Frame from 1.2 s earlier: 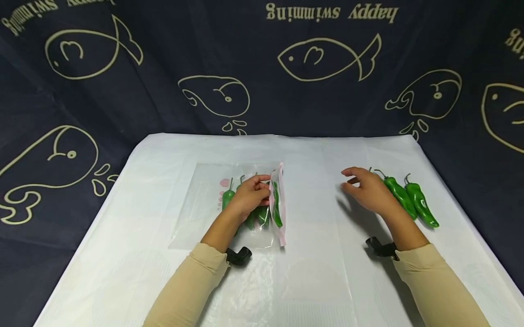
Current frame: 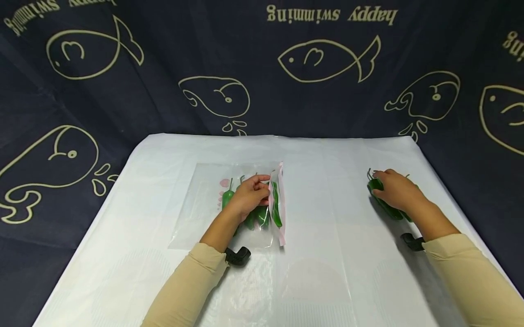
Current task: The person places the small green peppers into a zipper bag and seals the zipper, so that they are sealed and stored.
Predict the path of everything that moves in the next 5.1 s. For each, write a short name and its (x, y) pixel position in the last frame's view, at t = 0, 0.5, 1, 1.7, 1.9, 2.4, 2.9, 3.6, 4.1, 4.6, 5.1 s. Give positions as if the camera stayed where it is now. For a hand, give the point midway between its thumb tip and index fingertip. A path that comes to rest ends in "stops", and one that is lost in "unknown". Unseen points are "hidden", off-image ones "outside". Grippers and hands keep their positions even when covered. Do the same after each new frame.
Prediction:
green pepper: (383, 199) (383, 199) (371, 194) (343, 194) (339, 195) (318, 200) (296, 201) (282, 206) (279, 206) stops
right hand: (376, 184) (376, 187) (365, 183) (340, 183) (335, 185) (314, 189) (291, 191) (281, 193) (277, 193) (275, 196) (309, 187)

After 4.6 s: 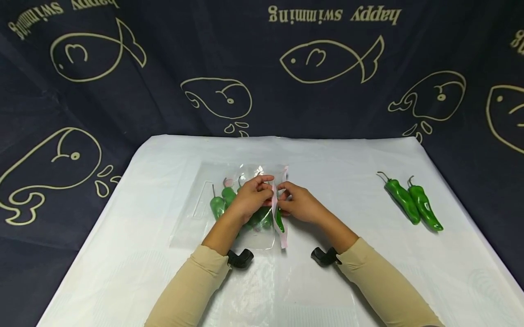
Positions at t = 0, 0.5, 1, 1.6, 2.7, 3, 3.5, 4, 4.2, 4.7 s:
green pepper: (404, 200) (404, 200) (403, 200) (403, 201) (399, 202) (387, 198) (354, 194) (325, 194) (314, 192) (297, 197)
right hand: (277, 198) (311, 188) (361, 180) (388, 180) (395, 187) (382, 181) (352, 177) (323, 177) (313, 176) (295, 181)

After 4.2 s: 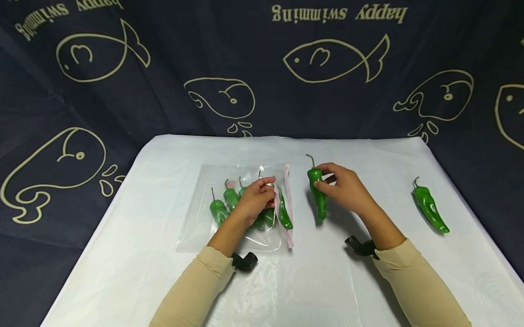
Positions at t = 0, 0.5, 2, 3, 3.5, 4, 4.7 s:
green pepper: (318, 193) (301, 197) (287, 204) (275, 209) (283, 208) stops
right hand: (316, 177) (299, 181) (286, 188) (283, 198) (292, 196) (322, 189) (375, 180)

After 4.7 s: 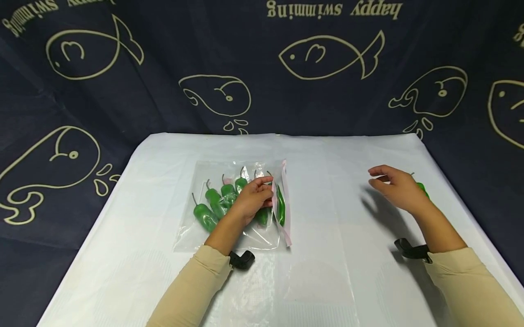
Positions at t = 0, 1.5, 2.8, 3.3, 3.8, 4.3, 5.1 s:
green pepper: (423, 193) hidden (349, 192) (310, 191) (290, 203) (287, 200) (284, 204)

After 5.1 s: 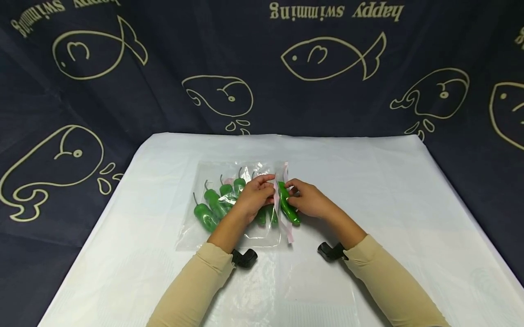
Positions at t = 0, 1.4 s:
green pepper: (286, 203) (270, 208)

